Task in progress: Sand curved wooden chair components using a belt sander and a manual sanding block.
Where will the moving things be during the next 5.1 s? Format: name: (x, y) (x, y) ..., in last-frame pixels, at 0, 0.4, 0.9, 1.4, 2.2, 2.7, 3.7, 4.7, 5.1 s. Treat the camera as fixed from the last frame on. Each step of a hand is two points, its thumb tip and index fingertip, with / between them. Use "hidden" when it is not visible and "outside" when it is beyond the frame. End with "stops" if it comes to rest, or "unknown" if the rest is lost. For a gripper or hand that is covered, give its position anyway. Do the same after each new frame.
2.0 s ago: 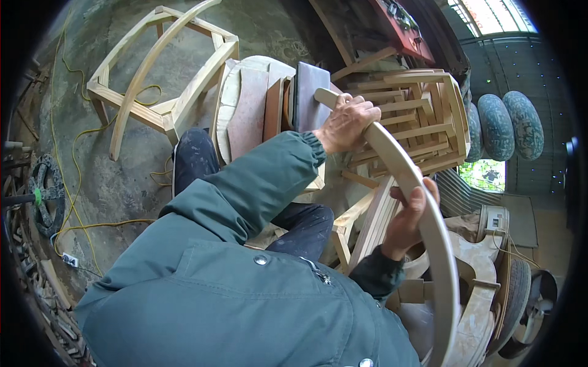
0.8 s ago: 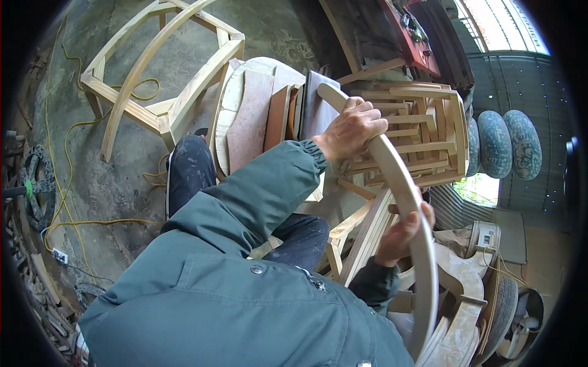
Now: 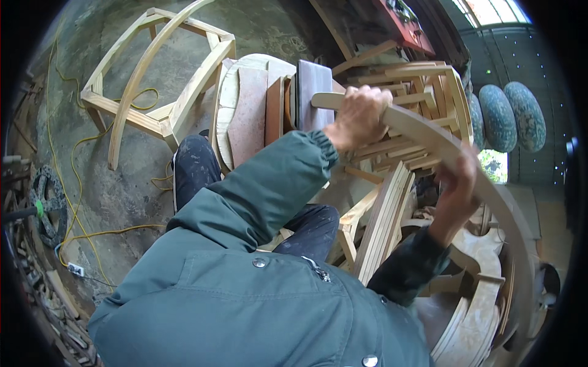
long curved pale wooden chair rail: (446, 147) (392, 58) (365, 64) (424, 93) (412, 217) (384, 240) (339, 177) (397, 240) (369, 244)
left hand: (384, 117)/(384, 108) (382, 77)/(373, 64) (359, 72)/(357, 52) (385, 117)/(390, 94) (388, 184)/(399, 181) (358, 217)/(369, 189) (340, 119)/(329, 95) (372, 201)/(377, 193) (354, 226)/(367, 224)
right hand: (463, 157)/(459, 144) (448, 21)/(440, 22) (420, 1)/(412, 13) (493, 100)/(482, 89) (451, 261)/(451, 246) (397, 281)/(410, 269) (332, 190)/(343, 183) (401, 288)/(402, 277) (380, 310)/(396, 288)

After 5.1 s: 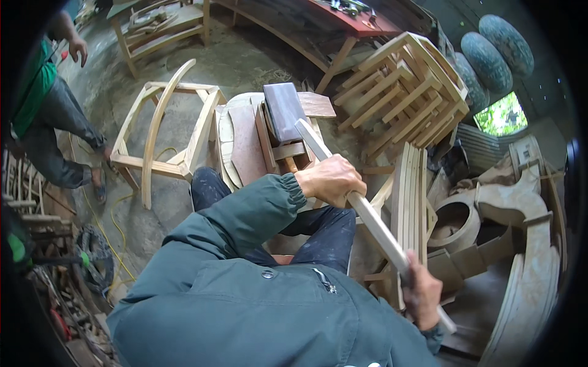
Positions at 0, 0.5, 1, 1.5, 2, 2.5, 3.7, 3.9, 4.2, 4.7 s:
long curved pale wooden chair rail: (366, 213) (342, 173) (316, 142) (341, 172) (314, 169) (298, 177) (339, 175) (335, 162) (319, 135) (312, 122)
left hand: (345, 200)/(356, 194) (335, 184)/(335, 160) (315, 126)/(303, 112) (344, 159)/(331, 140) (294, 129)/(267, 100) (276, 105)/(243, 75) (318, 115)/(297, 94) (312, 108)/(295, 89) (293, 83)/(278, 71) (280, 70)/(275, 63)
right hand: (406, 283)/(412, 251) (375, 255)/(383, 229) (329, 192)/(337, 181) (365, 248)/(371, 236) (361, 255)/(344, 266) (358, 290)/(354, 285) (363, 277)/(377, 258) (361, 272)/(377, 249) (352, 237)/(365, 207) (334, 188)/(340, 156)

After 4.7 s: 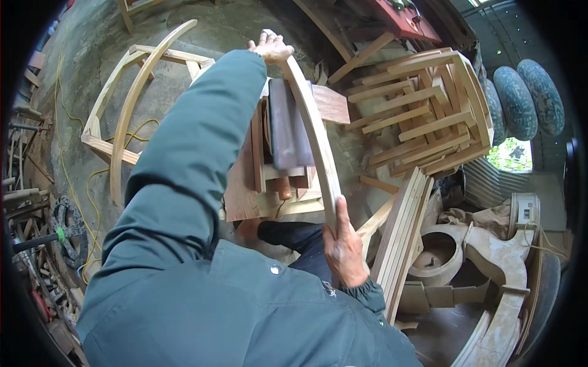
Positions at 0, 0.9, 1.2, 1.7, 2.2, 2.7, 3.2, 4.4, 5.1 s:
long curved pale wooden chair rail: (317, 133) (310, 109) (306, 115) (337, 210) (307, 116) (295, 63) (325, 179) (278, 40) (300, 161)
left hand: (288, 50)/(283, 38) (268, 45)/(258, 33) (284, 51)/(267, 36) (340, 179)/(322, 132) (291, 62)/(274, 43) (279, 30)/(268, 15) (323, 134)/(305, 94) (208, 141)/(187, 124) (313, 181)/(283, 136)
right hand: (328, 231)/(346, 199) (323, 195)/(334, 155) (318, 187)/(330, 147) (333, 319)/(357, 307) (323, 207)/(342, 172) (292, 98)/(301, 70) (330, 253)/(350, 220) (279, 51)/(287, 33) (297, 229)/(319, 202)

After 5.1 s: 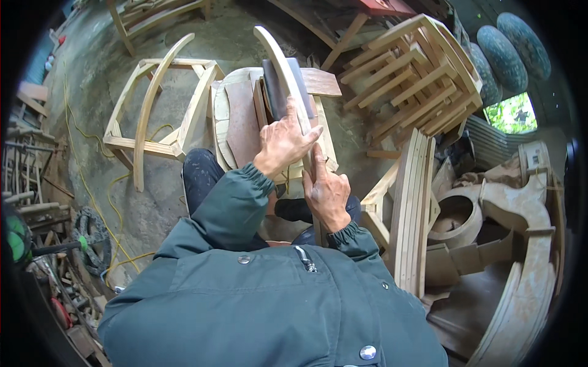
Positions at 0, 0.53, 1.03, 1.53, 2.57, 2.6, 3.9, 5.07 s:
long curved pale wooden chair rail: (300, 115) (295, 129) (316, 136) (334, 131) (323, 171) (323, 171) (339, 178) (316, 152)
left hand: (313, 130)/(284, 100) (291, 86)/(293, 91) (337, 138)/(332, 141) (359, 155)/(354, 142) (248, 80)/(271, 82) (249, 81)/(271, 83) (303, 94)/(294, 70) (298, 87)/(289, 62)
right hand: (306, 174)/(319, 143) (333, 250)/(342, 231) (339, 265)/(342, 251) (369, 262)/(370, 262) (400, 315)/(408, 304) (399, 313)/(410, 302) (403, 317)/(412, 312) (368, 244)/(355, 230)

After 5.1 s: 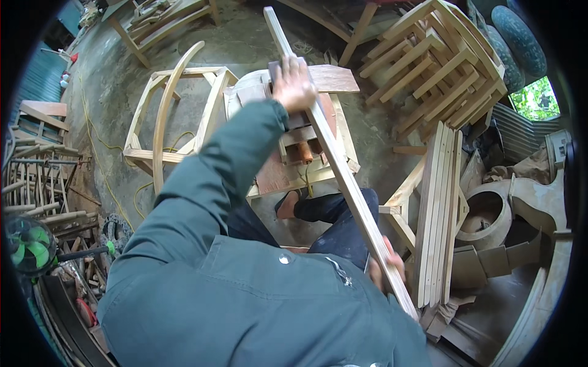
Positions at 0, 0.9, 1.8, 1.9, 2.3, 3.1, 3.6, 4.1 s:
long curved pale wooden chair rail: (333, 156) (321, 121) (318, 144) (318, 153) (324, 178) (308, 110) (293, 74) (290, 56)
left hand: (311, 86)/(299, 60) (300, 55)/(291, 36) (303, 90)/(288, 62) (305, 98)/(290, 70) (321, 131)/(304, 98) (299, 56)/(286, 34) (282, 17)/outside (289, 26)/(273, 7)
right hand: (387, 254)/(376, 238) (355, 216)/(370, 211) (374, 263)/(372, 251) (378, 283)/(376, 273) (366, 327)/(377, 298) (362, 251)/(364, 228) (326, 166)/(326, 142) (312, 116)/(314, 89)

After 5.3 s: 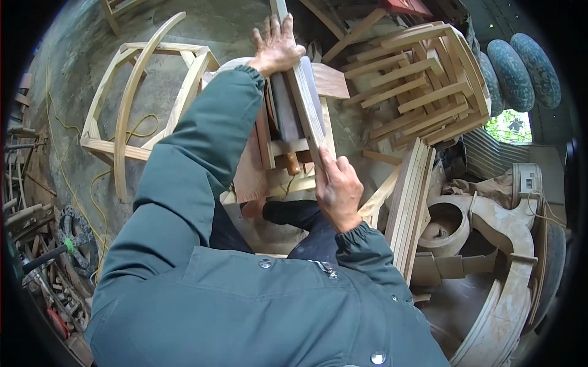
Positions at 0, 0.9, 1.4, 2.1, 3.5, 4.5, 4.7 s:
long curved pale wooden chair rail: (298, 78) (296, 37) (295, 108) (370, 193) (311, 179) (287, 188) (283, 187)
left hand: (300, 48)/(284, 14) outside (302, 88)/(278, 51) (258, 24)/(263, 53) (231, 102)/(226, 95) (187, 127)/(240, 121) (196, 127)/(243, 121)
right hand: (320, 169)/(324, 146) (303, 93)/(310, 70) (316, 222)/(327, 197) (385, 271)/(407, 255) (403, 260)/(396, 241) (366, 262)/(360, 245) (356, 267)/(353, 249)

